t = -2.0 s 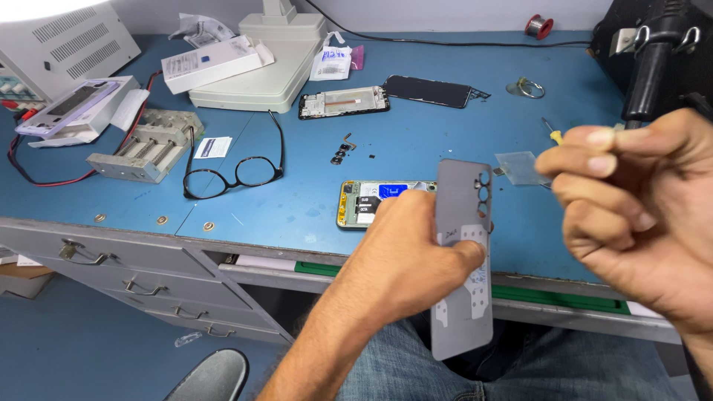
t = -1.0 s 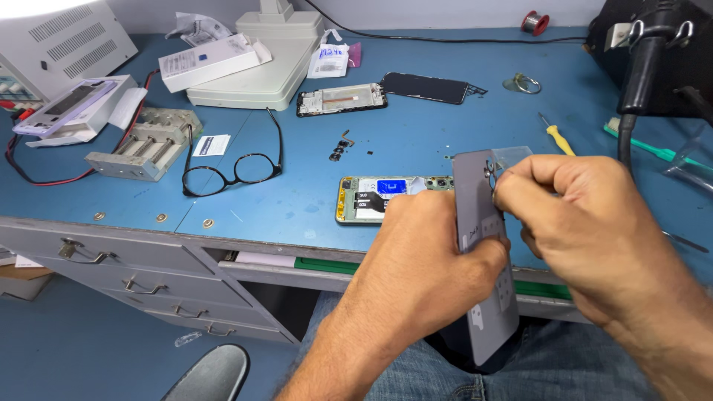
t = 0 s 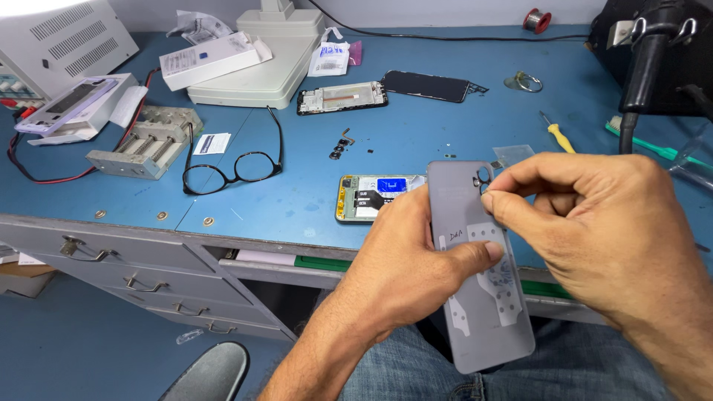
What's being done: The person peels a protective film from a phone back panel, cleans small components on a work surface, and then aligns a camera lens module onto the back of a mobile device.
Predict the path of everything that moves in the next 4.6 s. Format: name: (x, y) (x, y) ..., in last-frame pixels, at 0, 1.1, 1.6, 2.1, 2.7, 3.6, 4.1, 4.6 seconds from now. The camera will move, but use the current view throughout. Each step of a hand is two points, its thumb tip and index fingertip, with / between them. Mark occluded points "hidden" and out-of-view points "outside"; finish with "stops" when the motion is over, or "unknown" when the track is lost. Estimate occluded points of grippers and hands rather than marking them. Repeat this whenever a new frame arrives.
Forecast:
grey phone back panel: (478, 267) (475, 275) (466, 271) (476, 268) (476, 276) (491, 282) (487, 277) (484, 278)
left hand: (499, 255)/(490, 218) (491, 267)/(480, 231) (487, 259)/(482, 226) (494, 253)/(491, 230) (479, 237)/(476, 234) (499, 245)/(493, 224) (498, 236)/(490, 222) (497, 241)/(484, 220)
right hand: (499, 199)/(500, 197) (499, 208)/(507, 204) (497, 215)/(501, 202) (499, 196)/(502, 201) (520, 172)/(512, 190) (504, 208)/(512, 207) (500, 207)/(507, 218) (538, 183)/(533, 208)

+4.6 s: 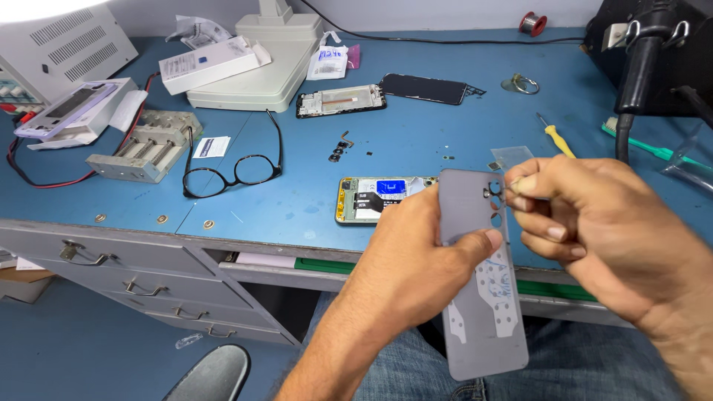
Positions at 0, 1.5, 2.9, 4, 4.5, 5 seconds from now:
grey phone back panel: (481, 274) (454, 289) (446, 298) (476, 282) (466, 283) (482, 287)
left hand: (494, 237)/(481, 218) (469, 240)/(484, 224) (464, 244)/(487, 232) (493, 243)/(487, 213) (487, 251)/(479, 222) (487, 243)/(482, 232)
right hand: (533, 182)/(530, 206) (516, 190)/(505, 189) (500, 200)/(475, 188) (505, 207)/(508, 198) (508, 210)/(514, 213) (512, 194)/(509, 214)

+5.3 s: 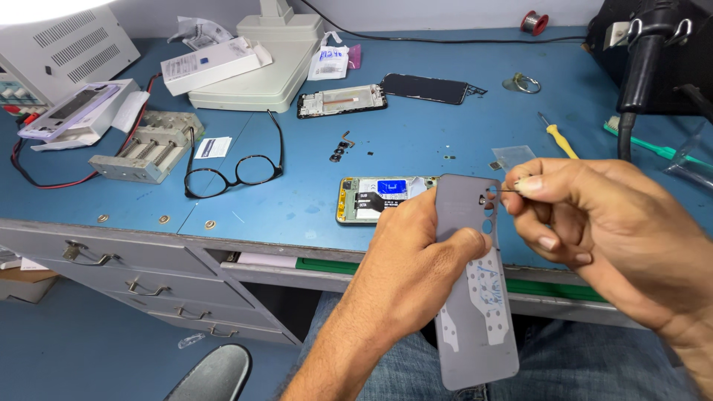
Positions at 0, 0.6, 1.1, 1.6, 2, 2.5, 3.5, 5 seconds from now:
grey phone back panel: (475, 281) (436, 260) (323, 200) (283, 175) (298, 179) (301, 177) (318, 179) (326, 184)
left hand: (475, 237)/(476, 226) (442, 219)/(446, 210) (315, 168)/(316, 166) (281, 173)/(280, 170) (290, 172)/(286, 173) (292, 176)/(283, 175) (310, 178)/(303, 171) (316, 186)/(309, 174)
right hand: (541, 180)/(516, 210) (551, 200)/(554, 203) (490, 230)/(485, 222) (520, 181)/(522, 193) (520, 161)/(513, 156) (509, 168)/(504, 152) (511, 150)/(502, 124) (528, 170)/(488, 174)

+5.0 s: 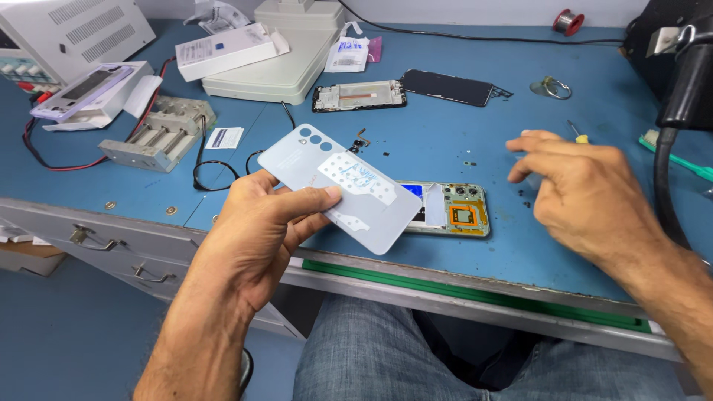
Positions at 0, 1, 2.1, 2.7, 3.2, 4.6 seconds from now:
grey phone back panel: (340, 188) (342, 199) (354, 200) (363, 201) (364, 202) (348, 204)
left hand: (330, 191)/(322, 175) (330, 202)/(325, 188) (348, 203)/(338, 189) (358, 203)/(347, 191) (358, 205)/(348, 192) (342, 209)/(332, 200)
right hand: (561, 181)/(515, 182) (540, 189)/(494, 188) (539, 204)/(519, 184) (553, 204)/(525, 196) (530, 228)/(531, 210) (468, 240)/(475, 233)

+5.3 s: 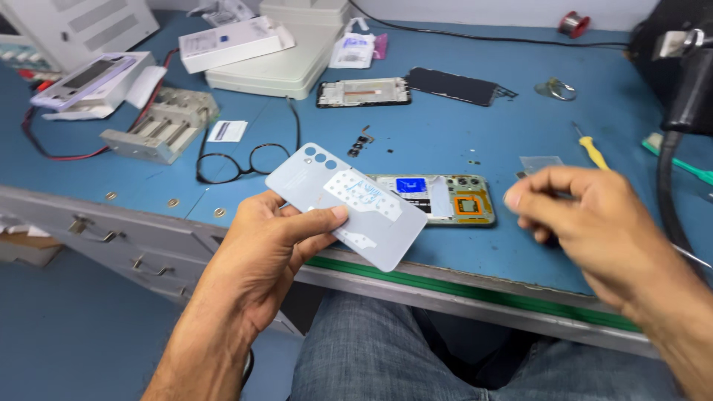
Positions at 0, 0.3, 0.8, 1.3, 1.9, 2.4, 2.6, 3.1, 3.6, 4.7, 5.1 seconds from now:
grey phone back panel: (346, 206) (355, 207) (357, 206) (391, 211) (421, 162) (490, 174) (560, 151) (636, 162) outside (683, 180) (674, 174)
left hand: (338, 209)/(324, 204) (345, 211)/(333, 199) (348, 210)/(335, 199) (379, 210)/(363, 204) (394, 175)/(407, 168) (455, 193)/(457, 204) (451, 202)/(469, 197) (505, 204)/(517, 212) (474, 126)/(449, 133) (415, 103)/(413, 74) (428, 70)/(428, 33)
right hand: (509, 200)/(508, 210) (480, 161)/(482, 155) (474, 143)/(475, 145) (509, 139)/(512, 144) (533, 109)/(520, 130) (522, 200)/(521, 175) (557, 189)/(560, 172) (572, 208)/(582, 194) (671, 183)/(703, 175) (634, 208)/(646, 189) (653, 200)/(661, 185)

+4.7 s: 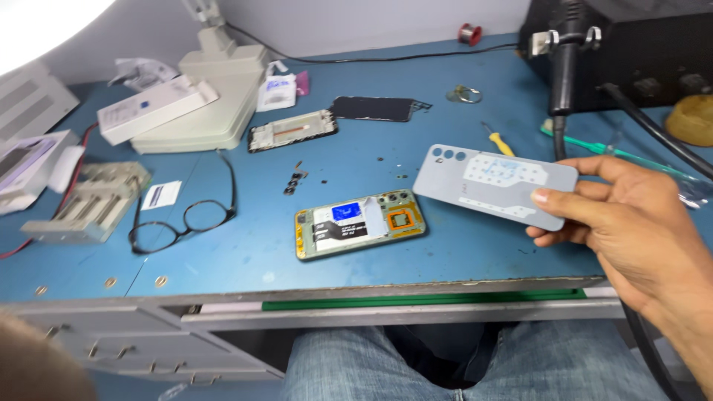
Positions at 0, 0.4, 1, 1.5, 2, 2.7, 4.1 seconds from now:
grey phone back panel: (497, 186) (498, 180) (475, 221) (456, 230) stops
phone frame with cracked screen: (293, 130) (293, 130) (293, 130) (297, 122) (385, 165) (345, 192) hidden
black display panel: (372, 109) (372, 109) (372, 109) (372, 109) (372, 109) (372, 109) (364, 207)
left hand: (336, 133)/(331, 107) (341, 102)/(337, 69) (298, 124)/(293, 56) (300, 133)/(308, 79) (343, 148)/(363, 73) (342, 178)/(350, 166) (332, 205)/(330, 184)
right hand: (541, 195)/(551, 176) (555, 185)/(563, 170) (551, 219)/(582, 191) (538, 208)/(549, 173) (440, 156)/(419, 157) (413, 168)/(411, 178) (365, 253)/(355, 193)

